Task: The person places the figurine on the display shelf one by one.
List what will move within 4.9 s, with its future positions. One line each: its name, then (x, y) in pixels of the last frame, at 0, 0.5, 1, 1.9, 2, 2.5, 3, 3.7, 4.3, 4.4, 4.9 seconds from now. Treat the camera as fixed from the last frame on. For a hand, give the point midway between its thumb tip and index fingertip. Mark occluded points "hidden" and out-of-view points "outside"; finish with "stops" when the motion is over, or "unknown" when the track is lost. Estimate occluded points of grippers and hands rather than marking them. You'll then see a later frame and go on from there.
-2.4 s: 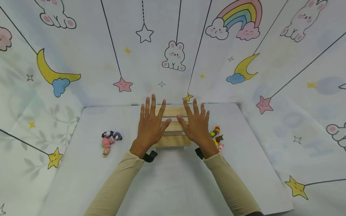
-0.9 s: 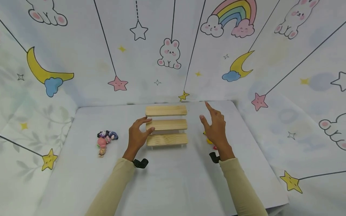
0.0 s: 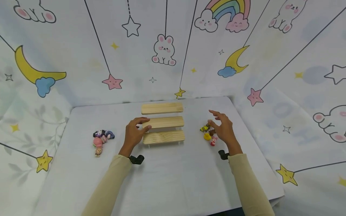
yellow and black figurine: (205, 128) (205, 128) (205, 128) (204, 128) (203, 127) (200, 120) (194, 111) (182, 104) (177, 103) stops
right hand: (211, 116) (206, 124) (205, 127) (205, 129) (205, 128) (202, 121) (195, 113) (183, 104) (177, 104) stops

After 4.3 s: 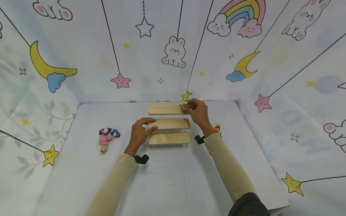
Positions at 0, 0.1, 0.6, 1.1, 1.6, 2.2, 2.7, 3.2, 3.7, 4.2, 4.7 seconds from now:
right hand: (185, 106) (185, 106) (185, 106) (189, 105) (204, 109) (217, 116) (218, 121) (218, 124) (217, 126) stops

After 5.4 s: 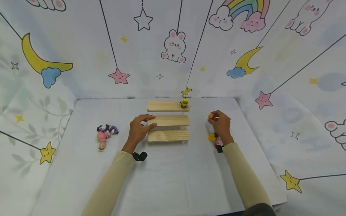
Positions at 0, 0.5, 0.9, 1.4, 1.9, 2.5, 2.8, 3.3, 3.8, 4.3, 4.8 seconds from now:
Winnie the Pooh figurine: (212, 116) (204, 113) (196, 114) (187, 117) stops
right hand: (211, 116) (204, 113) (195, 114) (186, 116) (184, 117) (186, 118) (194, 118) (208, 122) (213, 131) (213, 136) (212, 136)

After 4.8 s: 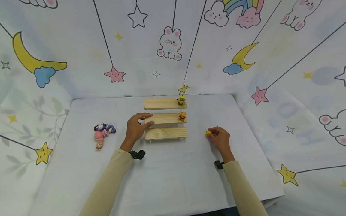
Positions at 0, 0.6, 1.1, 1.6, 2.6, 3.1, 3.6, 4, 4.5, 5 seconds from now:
yellow duck figurine: (208, 133) (200, 130) (190, 130) (183, 132) stops
right hand: (210, 133) (201, 129) (191, 129) (184, 130) (186, 129) (197, 125) (213, 123) (217, 125) (214, 127) (214, 130)

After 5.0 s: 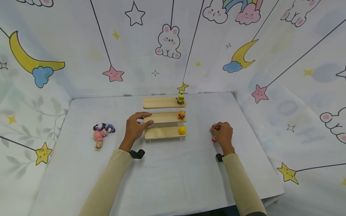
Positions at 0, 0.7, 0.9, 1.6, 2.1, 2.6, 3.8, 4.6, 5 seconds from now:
brown animal figurine: (215, 128) (216, 127) (215, 126) (207, 114) (205, 107) (201, 102) (184, 90) (169, 93) (166, 98)
right hand: (214, 128) (217, 127) (216, 127) (207, 115) (204, 107) (200, 101) (183, 89) (168, 94) (165, 98)

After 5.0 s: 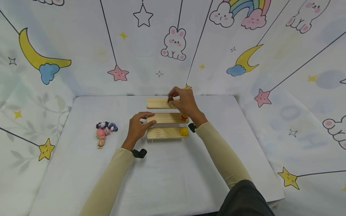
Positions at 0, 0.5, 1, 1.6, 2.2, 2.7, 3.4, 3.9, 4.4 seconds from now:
right hand: (170, 99) (169, 101) (171, 98) (190, 96) (214, 114) (219, 128) (219, 136) (217, 139) (214, 139)

